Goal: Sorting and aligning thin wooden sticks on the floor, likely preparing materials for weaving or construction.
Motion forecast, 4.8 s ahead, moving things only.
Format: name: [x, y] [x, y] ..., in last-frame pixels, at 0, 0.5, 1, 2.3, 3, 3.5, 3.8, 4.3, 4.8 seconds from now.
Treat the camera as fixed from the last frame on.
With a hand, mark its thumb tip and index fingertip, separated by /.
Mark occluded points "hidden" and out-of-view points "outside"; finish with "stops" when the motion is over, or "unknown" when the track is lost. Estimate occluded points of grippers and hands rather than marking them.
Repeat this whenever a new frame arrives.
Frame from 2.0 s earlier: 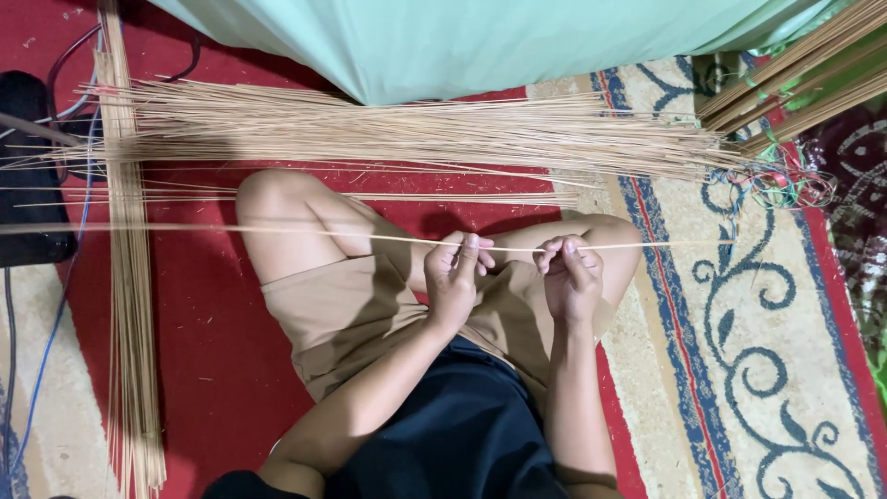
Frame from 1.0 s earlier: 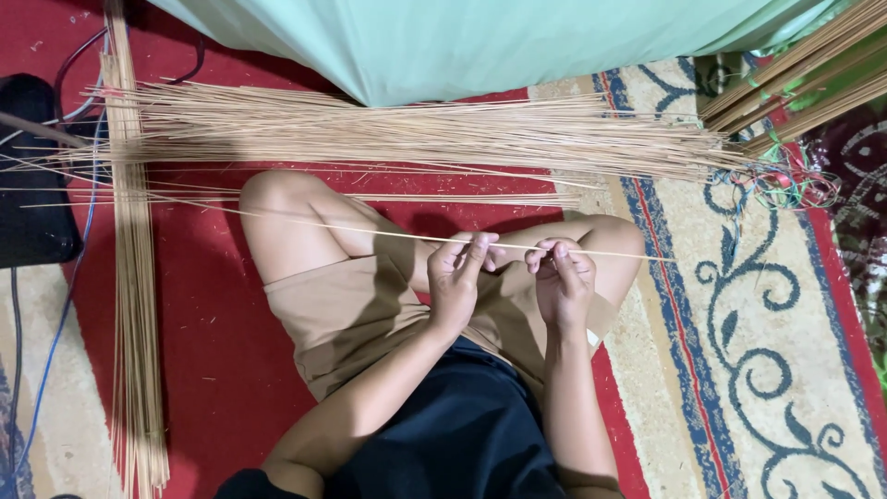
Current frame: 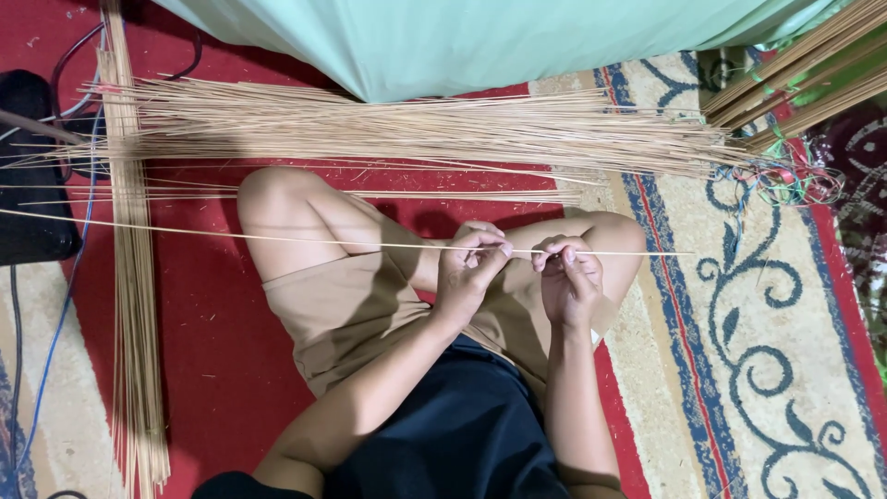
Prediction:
thin wooden stick: [353, 243] [358, 235] [375, 225] [342, 230] [323, 246] [315, 255] [312, 247] [335, 250] [348, 241]
left hand: [512, 247]/[510, 244] [501, 241]/[502, 241] [434, 210]/[434, 210] [503, 242]/[510, 245] [513, 241]/[517, 239] [509, 243]/[514, 240] [507, 242]/[511, 242] [504, 241]/[509, 240] [497, 242]/[503, 242]
right hand: [570, 251]/[550, 249] [566, 254]/[549, 252] [604, 253]/[586, 250] [543, 247]/[524, 245] [568, 245]/[548, 241] [559, 244]/[539, 238] [573, 247]/[545, 244] [616, 240]/[597, 243] [573, 239]/[542, 242]

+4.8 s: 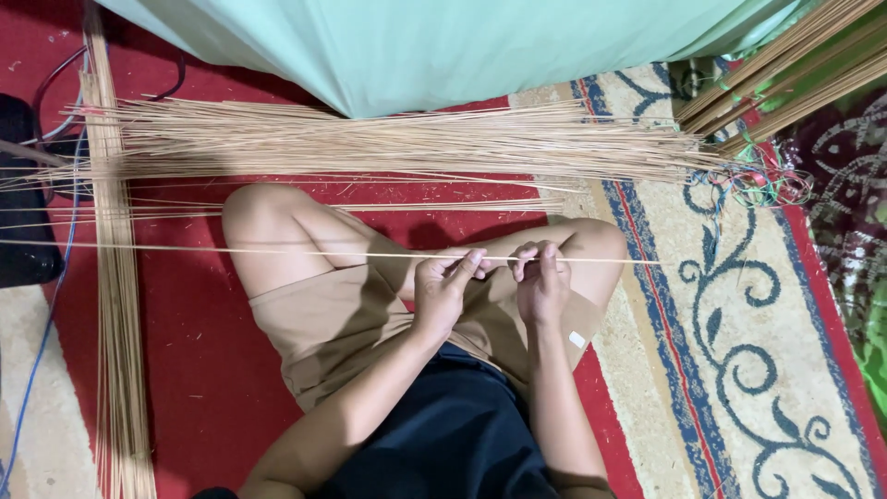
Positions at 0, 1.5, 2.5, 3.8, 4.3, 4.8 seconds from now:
thin wooden stick: [333, 254] [387, 257] [417, 261] [418, 236] [351, 252] [339, 258]
left hand: [480, 251]/[486, 250] [474, 250]/[481, 250] [465, 254]/[476, 259] [381, 227]/[397, 229] [453, 242]/[470, 248] [475, 248]/[488, 259]
right hand: [554, 245]/[524, 249] [540, 254]/[520, 252] [530, 255]/[512, 255] [628, 254]/[606, 249] [523, 251]/[504, 243] [546, 252]/[529, 252]

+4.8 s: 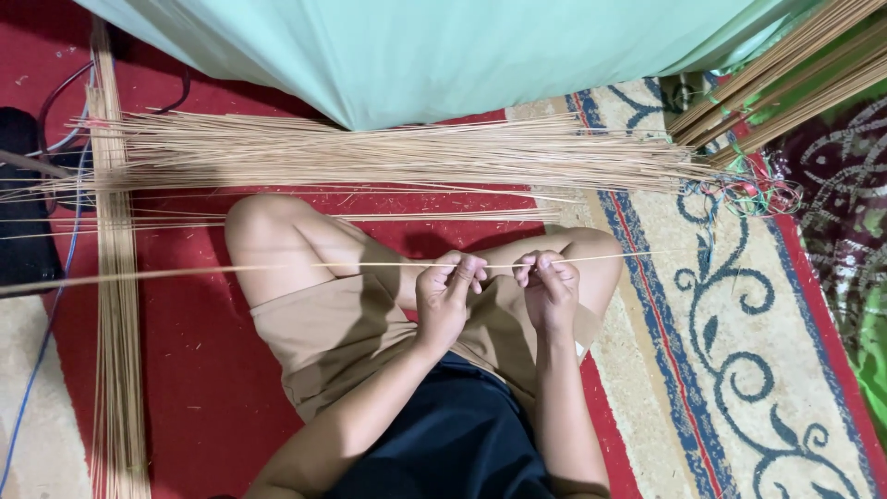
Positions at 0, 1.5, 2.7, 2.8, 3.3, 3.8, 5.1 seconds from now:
thin wooden stick: [340, 265] [326, 264] [308, 264] [304, 262] [303, 262] [362, 253] [382, 259]
left hand: [474, 255]/[487, 265] [442, 250]/[452, 252] [467, 259]/[477, 264] [458, 256]/[469, 259] [472, 258]/[482, 263] [449, 244]/[460, 245] [440, 246]/[452, 252]
right hand: [544, 259]/[527, 259] [575, 256]/[549, 253] [540, 265]/[518, 262] [561, 262]/[539, 259] [548, 260]/[528, 265] [594, 251]/[582, 250] [545, 251]/[523, 251]

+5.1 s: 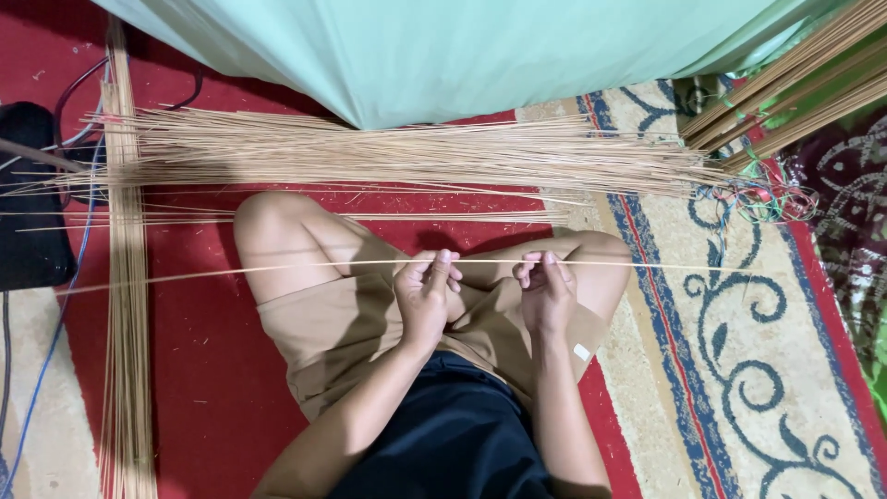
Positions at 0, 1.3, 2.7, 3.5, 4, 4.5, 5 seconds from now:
small bunch of thin sticks: [344, 216] [344, 216] [342, 185] [339, 188] [340, 184] [345, 189] [345, 193]
left hand: [446, 248]/[458, 255] [348, 193]/[326, 189] [435, 207]/[441, 200] [438, 211]/[429, 201] [442, 202]/[427, 197] [458, 206]/[443, 200] [445, 211]/[433, 205]
right hand: [551, 255]/[530, 254] [514, 196]/[511, 194] [490, 213]/[487, 212] [498, 208]/[497, 208] [593, 173]/[591, 185] [625, 167]/[577, 166] [580, 177]/[568, 181]

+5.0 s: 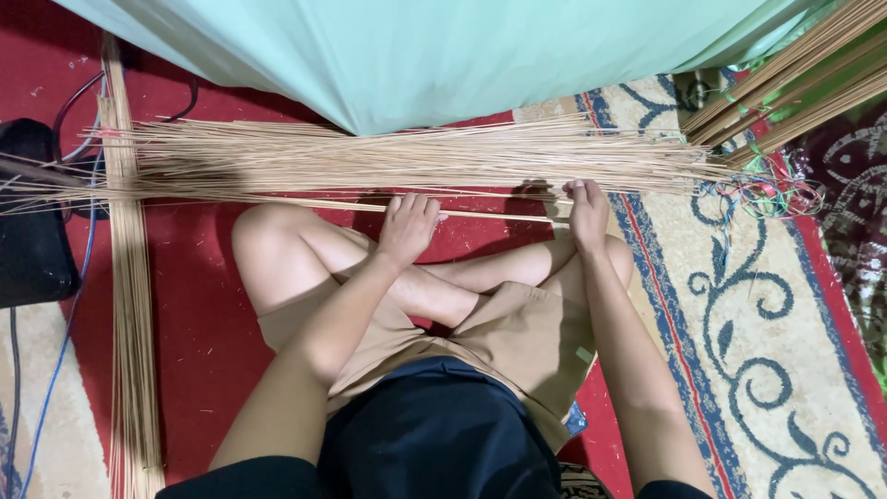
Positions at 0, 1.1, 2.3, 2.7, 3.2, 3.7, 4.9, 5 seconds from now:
small bunch of thin sticks: [340, 205] [334, 201] [335, 224] [337, 228] [342, 227] stops
left hand: [442, 218]/[430, 213] [439, 213]/[445, 199] [427, 225]/[434, 220] [423, 229]/[431, 224] [424, 225]/[431, 227] [421, 204]/[423, 195] [424, 201]/[424, 174] [427, 205]/[427, 180]
right hand: [578, 179]/[567, 183] [500, 212]/[496, 209] [492, 217]/[488, 216] [500, 224]/[495, 221] [510, 226]/[505, 220] [509, 212]/[510, 202] [553, 193]/[554, 193] [567, 199]/[569, 201]

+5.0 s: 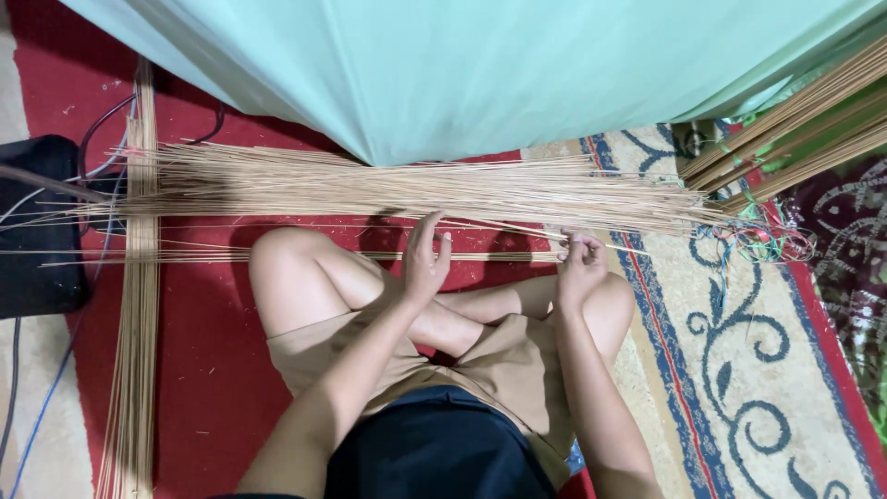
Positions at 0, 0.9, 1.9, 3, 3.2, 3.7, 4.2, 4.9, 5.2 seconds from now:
thin wooden stick: [353, 209] [367, 282] [373, 298] [379, 281] [381, 282] [388, 296] [390, 298] [399, 298] [409, 312]
left hand: [444, 234]/[446, 211] [459, 285]/[475, 285] [491, 308]/[502, 306] [491, 311]/[482, 315] [467, 300]/[477, 328] [482, 305]/[491, 305] [489, 306]/[499, 309] [485, 302]/[497, 307] [492, 309]/[507, 310]
right hand: [577, 235]/[579, 237] [582, 301]/[582, 296] [588, 317]/[567, 310] [592, 312]/[572, 309] [590, 312]/[571, 310] [587, 314]/[567, 310] [581, 312]/[561, 311] [568, 307]/[548, 309] [585, 308]/[566, 311]

